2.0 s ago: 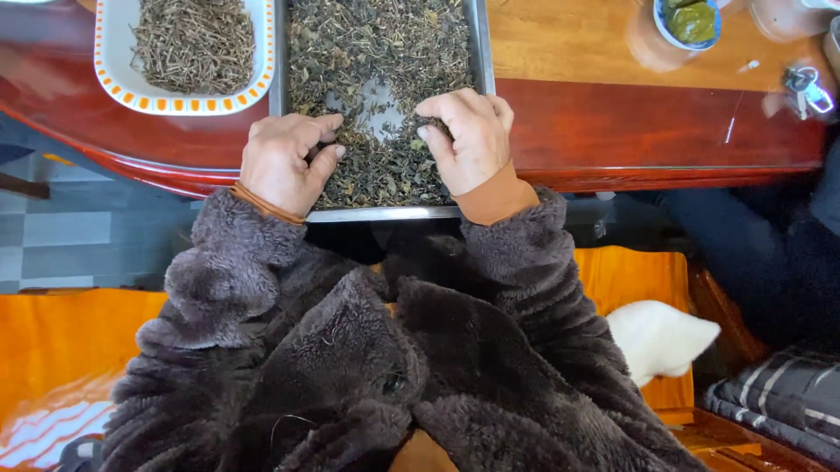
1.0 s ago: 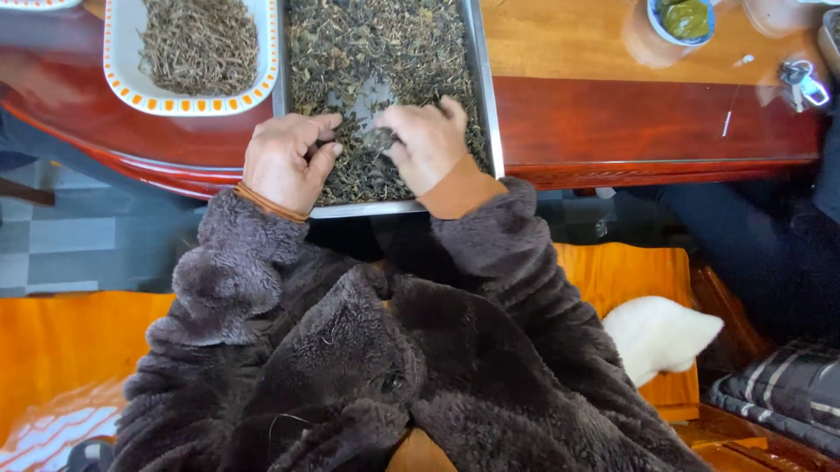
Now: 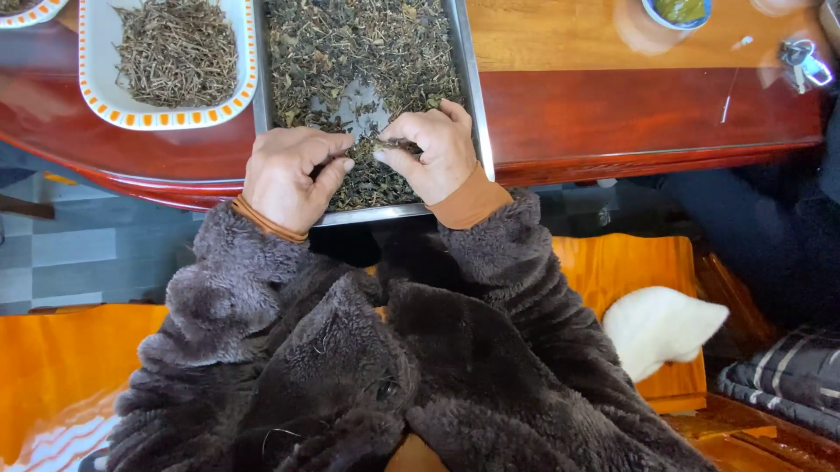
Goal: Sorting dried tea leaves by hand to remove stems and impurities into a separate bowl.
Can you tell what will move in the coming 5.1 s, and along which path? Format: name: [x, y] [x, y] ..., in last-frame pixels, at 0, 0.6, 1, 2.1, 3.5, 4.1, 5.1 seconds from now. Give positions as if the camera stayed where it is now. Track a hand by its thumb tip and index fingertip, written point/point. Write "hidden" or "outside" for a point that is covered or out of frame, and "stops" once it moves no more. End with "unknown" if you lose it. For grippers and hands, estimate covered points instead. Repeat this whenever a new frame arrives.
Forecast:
small clump of dried tea leaves: [369, 146] [394, 134] [397, 133] hidden hidden hidden hidden
thin dried tea stem: hidden hidden hidden hidden [377, 136] [380, 143] [394, 137]
left hand: [347, 157]/[352, 146] [368, 150]/[366, 147] [339, 128]/[342, 131] [380, 165]/[379, 171] [366, 143]/[359, 137] [371, 145]/[371, 144] [368, 139]/[376, 120]
right hand: [376, 151]/[384, 137] [391, 140]/[395, 130] [398, 131]/[398, 131] [396, 130]/[400, 120] [388, 145]/[383, 138] [384, 147]/[387, 148] [409, 132]/[400, 145]

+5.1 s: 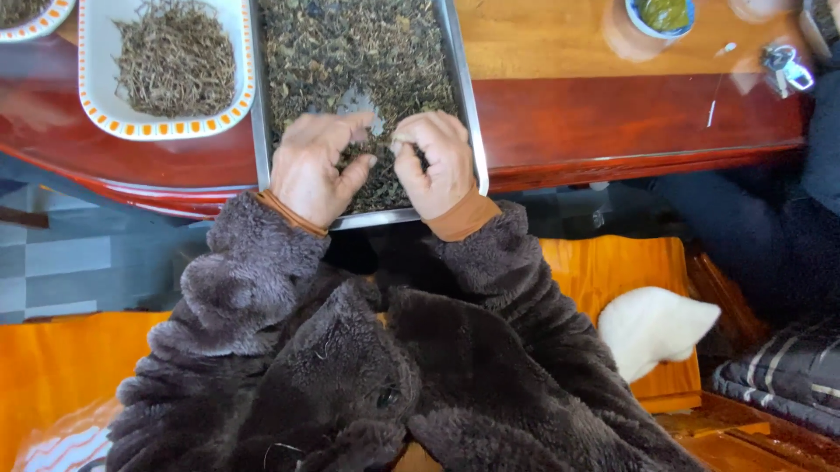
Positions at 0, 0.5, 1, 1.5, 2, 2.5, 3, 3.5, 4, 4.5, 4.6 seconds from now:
thin dried tea stem: [390, 144] [376, 154] hidden hidden hidden hidden hidden hidden hidden hidden hidden
left hand: [365, 147]/[373, 128] [374, 157]/[373, 155] [357, 150]/[350, 140] [302, 109]/[321, 129] [210, 82]/[203, 66] [321, 111]/[303, 99] [360, 131]/[359, 126] [357, 132]/[367, 126] [286, 77]/[279, 87] [327, 140]/[311, 123] [344, 137]/[344, 128]
right hand: [404, 139]/[396, 152] [396, 149]/[394, 157] [398, 147]/[397, 153] [400, 145]/[399, 153] [403, 142]/[414, 146] [403, 143]/[414, 154] [404, 145]/[412, 148] [388, 142]/[384, 135] [392, 143]/[390, 138] stops

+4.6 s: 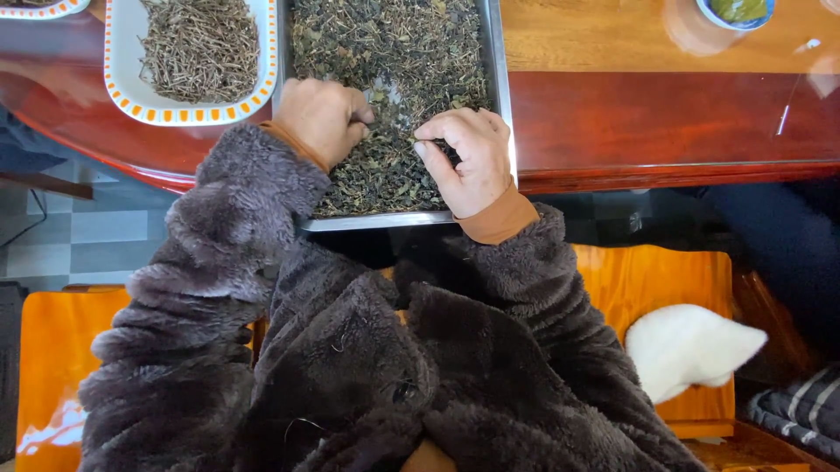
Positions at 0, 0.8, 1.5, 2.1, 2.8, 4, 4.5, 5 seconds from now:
left hand: [370, 128]/[370, 118] [400, 144]/[402, 135] [376, 119]/[380, 100] [215, 57]/[210, 50] [320, 121]/[319, 111] [366, 115]/[352, 109] [369, 102]/[360, 107] [363, 110]/[359, 101]
right hand: [420, 140]/[417, 138] [428, 134]/[425, 129] [428, 135]/[425, 130] [423, 131]/[420, 133] [387, 110]/[386, 120] [432, 117]/[410, 112] [429, 112]/[426, 109] [429, 110]/[421, 107]

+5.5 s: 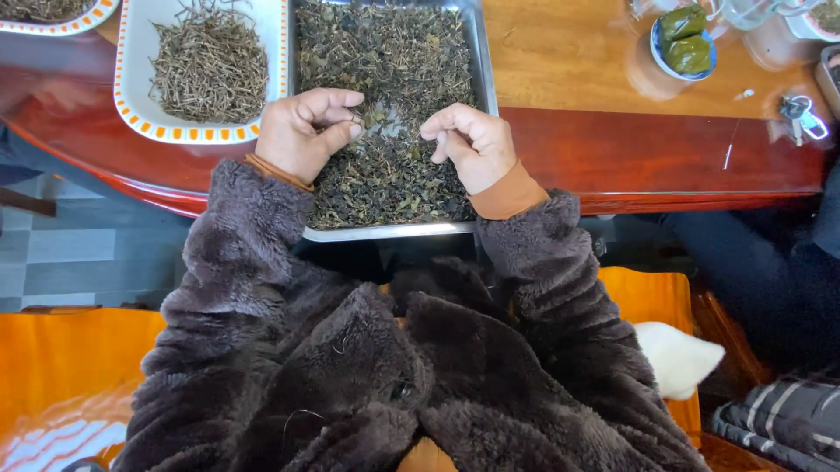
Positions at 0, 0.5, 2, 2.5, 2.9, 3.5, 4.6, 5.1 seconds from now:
left hand: [356, 125]/[363, 101] [365, 125]/[360, 117] [386, 124]/[388, 123] [382, 112]/[382, 104] [372, 102]/[378, 99] [358, 108]/[374, 114] [372, 123]/[357, 132] [373, 103]/[353, 116]
right hand: [444, 131]/[425, 133] [431, 112]/[431, 119] [425, 118]/[432, 118] [398, 128]/[403, 129] [420, 103]/[420, 110] [436, 101]/[435, 96] [390, 138]/[395, 145] [406, 91]/[410, 110]

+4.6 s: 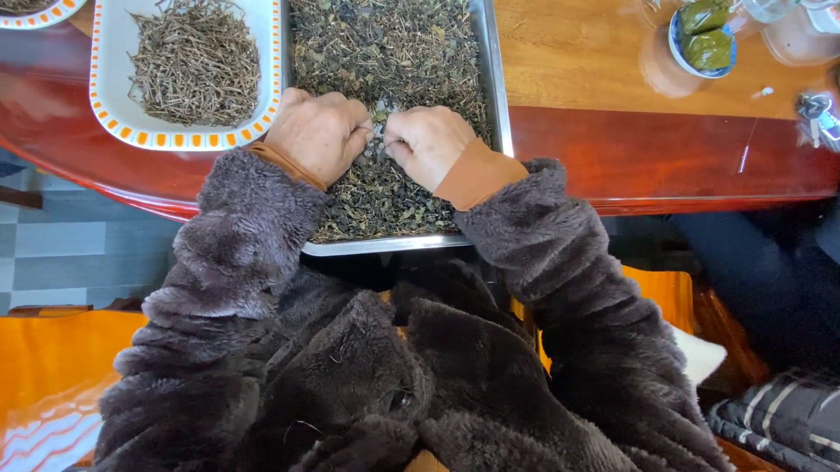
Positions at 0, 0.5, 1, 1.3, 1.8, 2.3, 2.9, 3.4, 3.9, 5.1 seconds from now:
small bunch of tea stems: hidden hidden [431, 117] [429, 114] [356, 104] [356, 124] [330, 122] [326, 119] [338, 128] [377, 134]
left hand: [372, 127]/[356, 137] [373, 108]/[351, 121] [374, 117]/[354, 132] [367, 115]/[358, 132] [360, 82]/[359, 103] [360, 109]/[350, 109] [347, 103]/[364, 84] [336, 100]/[347, 86] [351, 110]/[361, 98] [394, 153]/[400, 127]
right hand: [391, 144]/[396, 152] [409, 97]/[414, 117] [430, 81]/[430, 96] [422, 87]/[426, 101] [408, 110]/[418, 113] [415, 119]/[405, 114] [391, 164]/[385, 163] [389, 138]/[397, 150] [426, 106]/[427, 128] [399, 117]/[389, 106]

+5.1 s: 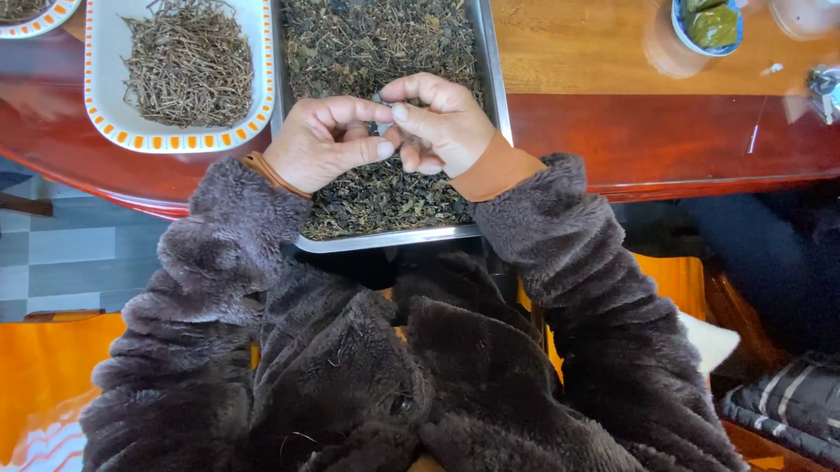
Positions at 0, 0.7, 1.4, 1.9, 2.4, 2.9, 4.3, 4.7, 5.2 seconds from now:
left hand: [390, 146]/[394, 120] [387, 133]/[382, 131] [367, 102]/[375, 115] [376, 116]/[373, 128] [340, 98]/[340, 100] [356, 106]/[358, 97] [391, 150]/[391, 120] [378, 126]/[381, 126] [353, 90]/[350, 106]
right hand: [393, 110]/[383, 99] [389, 93]/[371, 96] [378, 109]/[373, 125] [377, 114]/[386, 144] [421, 140]/[428, 146] [432, 159]/[429, 165] [388, 126]/[405, 150] [377, 134]/[392, 154] [447, 120]/[439, 118]

